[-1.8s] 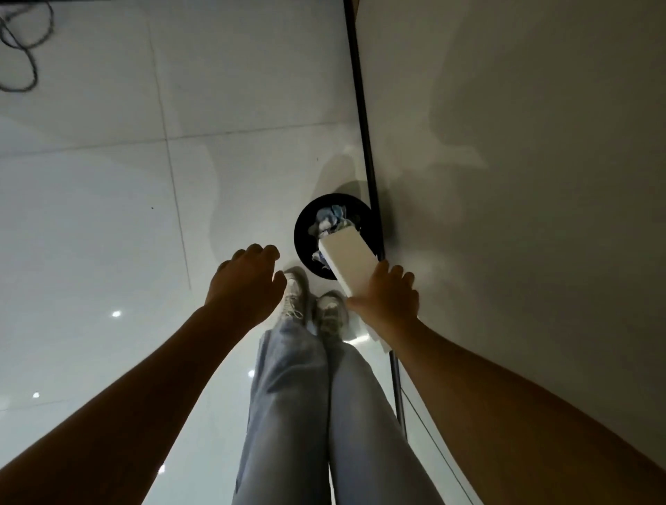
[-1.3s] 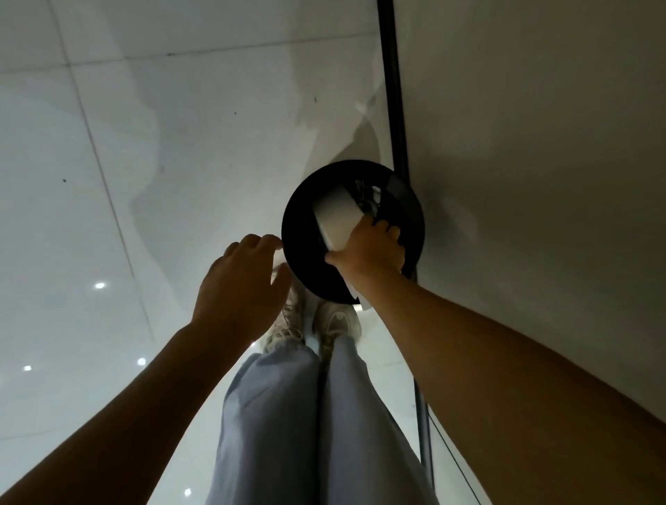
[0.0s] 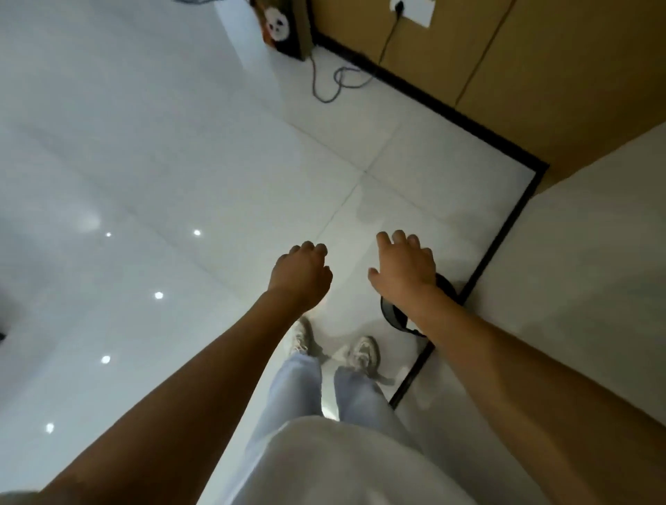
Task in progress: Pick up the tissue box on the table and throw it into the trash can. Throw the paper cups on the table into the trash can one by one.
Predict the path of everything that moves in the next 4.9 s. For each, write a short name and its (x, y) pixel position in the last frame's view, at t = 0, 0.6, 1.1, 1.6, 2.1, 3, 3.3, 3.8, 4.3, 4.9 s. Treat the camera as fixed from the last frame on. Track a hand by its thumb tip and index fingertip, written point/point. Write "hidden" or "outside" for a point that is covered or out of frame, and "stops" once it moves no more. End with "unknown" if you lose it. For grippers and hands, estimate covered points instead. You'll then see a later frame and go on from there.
left hand: (325, 262)/(321, 251) outside outside outside outside outside outside outside outside outside
right hand: (370, 263)/(380, 237) outside outside outside outside outside outside outside outside outside

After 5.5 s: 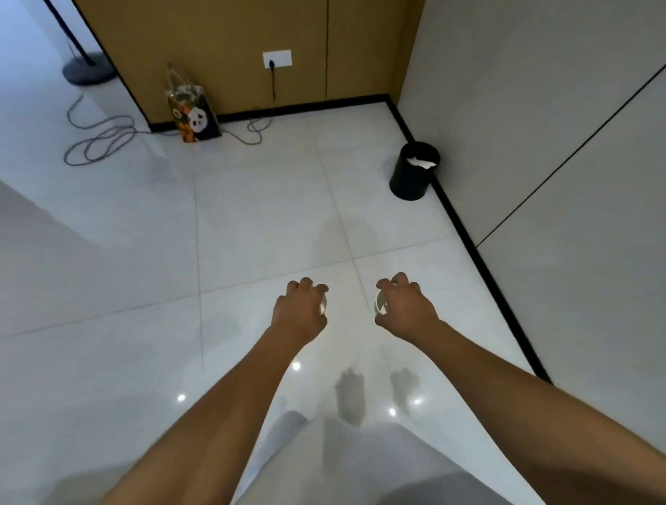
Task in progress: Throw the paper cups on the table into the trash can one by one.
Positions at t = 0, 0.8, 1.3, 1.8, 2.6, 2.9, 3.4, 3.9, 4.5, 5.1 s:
white and blue paper cup: (321, 304) (418, 128) (446, 85) (435, 80) (420, 138) (416, 149) (415, 150) (415, 146) (415, 146) hidden
white and blue paper cup: (382, 302) (462, 138) (480, 87) (456, 79) (426, 142) (421, 150) (421, 147) (424, 141) (424, 141) hidden
left hand: (320, 311)/(323, 283) (419, 130)/(421, 119) (450, 84)/(445, 77) (441, 77)/(433, 73) (425, 136)/(416, 133) (421, 149)/(413, 144) (421, 149)/(412, 146) (417, 118)/(412, 120) (412, 88)/(402, 95) (415, 191)/(405, 205)
right hand: (380, 315)/(380, 284) (459, 141)/(463, 127) (479, 89)/(481, 80) (455, 80)/(455, 73) (425, 143)/(425, 140) (421, 153)/(419, 149) (422, 151)/(418, 145) (426, 119)/(422, 116) (414, 84)/(401, 83) (402, 175)/(386, 181)

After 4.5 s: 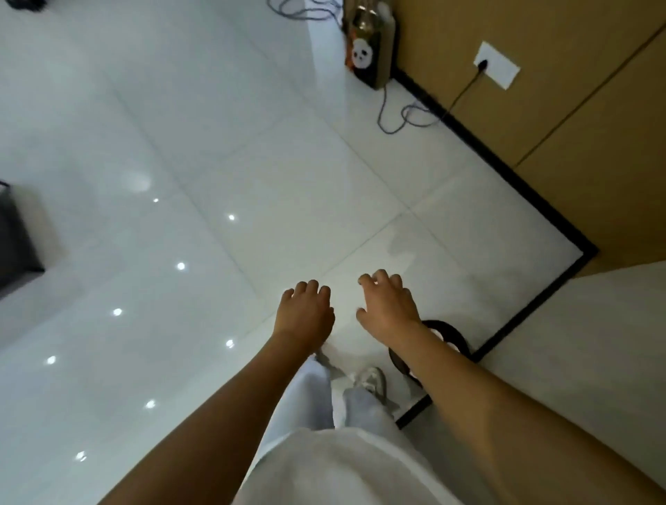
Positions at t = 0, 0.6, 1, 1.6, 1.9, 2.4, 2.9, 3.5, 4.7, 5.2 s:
left hand: (330, 303)/(324, 289) outside outside outside outside outside outside outside outside outside
right hand: (357, 302)/(360, 276) (8, 366)/(4, 342) outside outside outside outside outside outside outside outside

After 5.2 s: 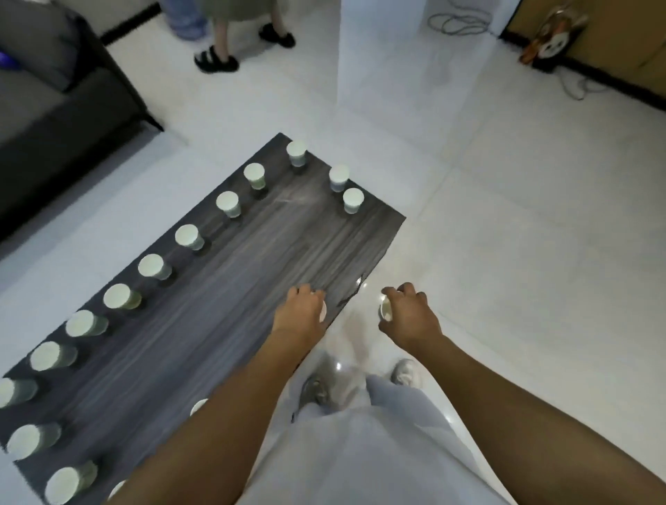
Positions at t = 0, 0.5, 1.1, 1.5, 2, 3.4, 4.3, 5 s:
white and blue paper cup: (386, 307) (638, 319) outside outside outside outside outside outside
white and blue paper cup: (319, 309) (574, 295) outside outside outside outside outside outside
left hand: (322, 318)/(318, 292) (574, 302)/(577, 280) outside outside outside outside outside outside
right hand: (381, 320)/(384, 290) (635, 324)/(643, 297) outside outside outside outside outside outside

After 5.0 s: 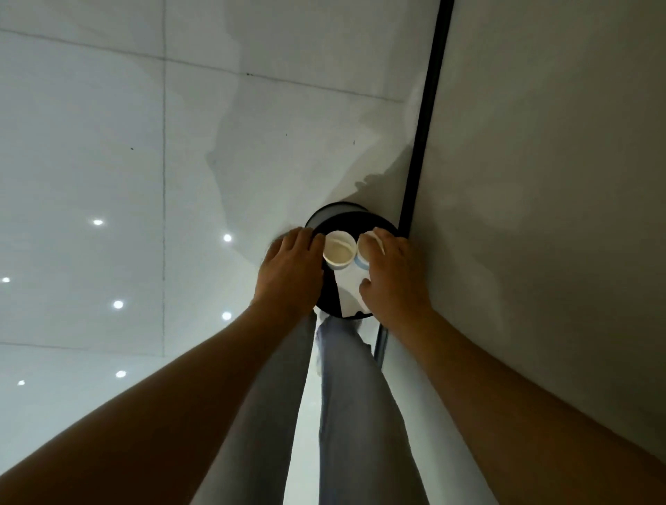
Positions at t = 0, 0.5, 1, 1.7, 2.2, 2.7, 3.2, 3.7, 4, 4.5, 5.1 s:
left hand: (325, 265)/(322, 227) outside unknown
right hand: (362, 276)/(362, 234) outside/(58, 491) unknown

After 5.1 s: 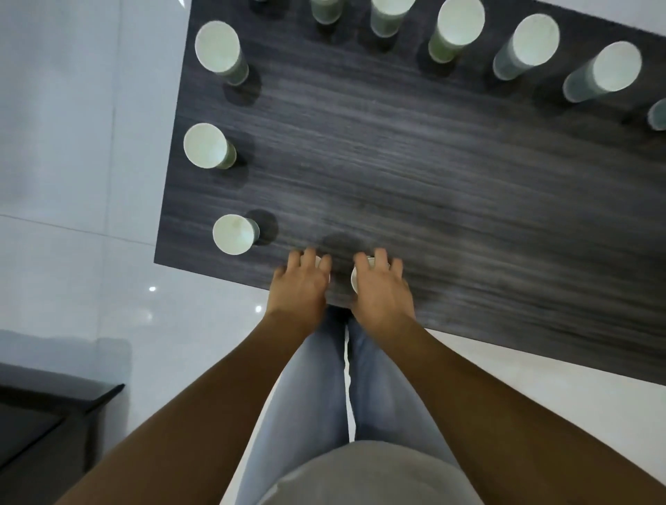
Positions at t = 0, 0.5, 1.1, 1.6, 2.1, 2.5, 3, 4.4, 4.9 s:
white and green paper cup: (363, 277) (444, 355) outside outside outside outside outside outside outside
white and blue paper cup: (317, 272) (386, 335) outside outside outside outside outside outside outside
left hand: (320, 287)/(325, 253) (380, 364)/(409, 312) outside outside outside outside outside outside outside
right hand: (359, 290)/(357, 255) (426, 381)/(461, 340) outside outside outside outside outside outside outside

